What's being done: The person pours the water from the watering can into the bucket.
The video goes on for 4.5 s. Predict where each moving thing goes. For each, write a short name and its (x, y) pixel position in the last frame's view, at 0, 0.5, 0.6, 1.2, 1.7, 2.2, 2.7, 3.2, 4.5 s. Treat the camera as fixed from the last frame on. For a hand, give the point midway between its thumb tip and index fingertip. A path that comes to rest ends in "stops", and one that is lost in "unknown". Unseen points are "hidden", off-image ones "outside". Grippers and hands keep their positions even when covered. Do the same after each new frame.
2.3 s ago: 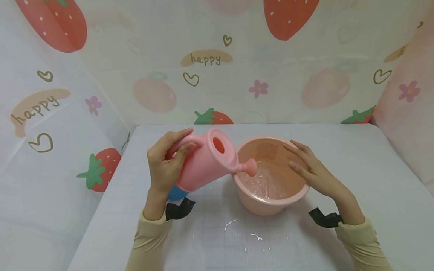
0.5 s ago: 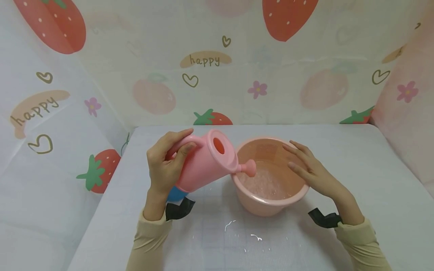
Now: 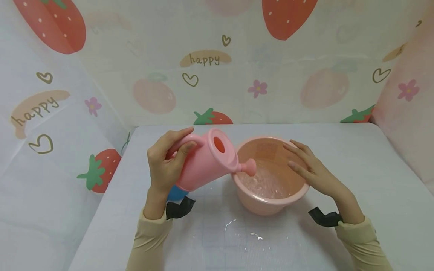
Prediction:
left hand: (191, 138) (193, 138) (193, 138) (193, 137) (193, 137) (194, 136) (195, 135) (197, 134) (201, 132)

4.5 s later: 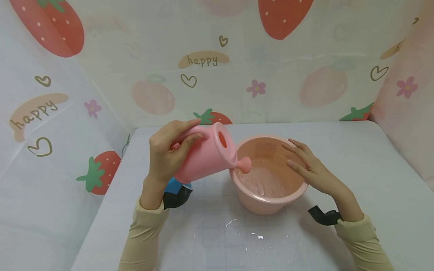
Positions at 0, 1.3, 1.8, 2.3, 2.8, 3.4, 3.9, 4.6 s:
left hand: (198, 132) (203, 128) (204, 129) (204, 129) (206, 129) (209, 127) (211, 126) (214, 126)

